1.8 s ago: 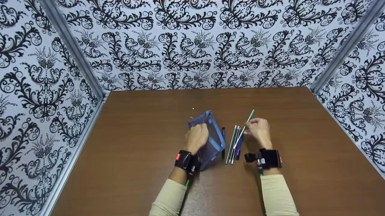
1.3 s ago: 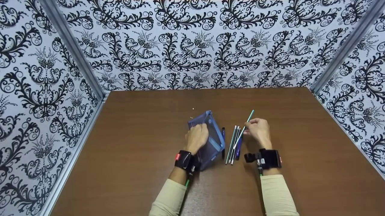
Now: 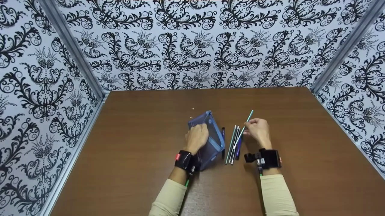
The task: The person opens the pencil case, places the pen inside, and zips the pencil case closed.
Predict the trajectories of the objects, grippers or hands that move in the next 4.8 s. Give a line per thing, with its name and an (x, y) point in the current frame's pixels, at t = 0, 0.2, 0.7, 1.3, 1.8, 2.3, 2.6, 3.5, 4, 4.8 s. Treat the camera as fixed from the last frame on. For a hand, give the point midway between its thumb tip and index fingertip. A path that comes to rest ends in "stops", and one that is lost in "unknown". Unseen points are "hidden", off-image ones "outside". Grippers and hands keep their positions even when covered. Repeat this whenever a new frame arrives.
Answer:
teal pencil: (244, 130) (243, 130) (243, 130) (243, 130) (243, 129) (242, 128) (241, 127) (233, 126) (226, 127) (218, 131)
right hand: (248, 125) (248, 125) (248, 125) (248, 125) (248, 124) (247, 123) (246, 123) (237, 122) (228, 125) (220, 131)

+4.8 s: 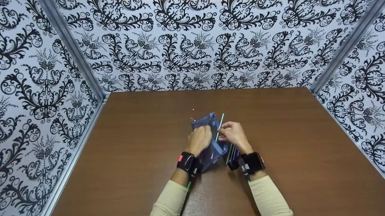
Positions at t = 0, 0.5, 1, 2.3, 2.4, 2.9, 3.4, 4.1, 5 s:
right hand: (221, 131) (219, 133) (218, 134) (235, 135) (236, 135) (239, 136) (242, 138) (246, 142) (249, 143)

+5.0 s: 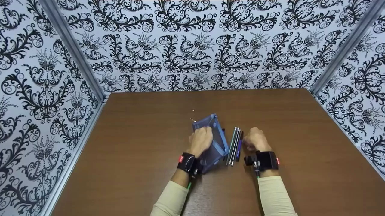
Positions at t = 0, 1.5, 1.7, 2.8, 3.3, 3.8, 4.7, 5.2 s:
right hand: (249, 144) (245, 143) (245, 143) (245, 143) (245, 141) (245, 141) (243, 138) (243, 135)

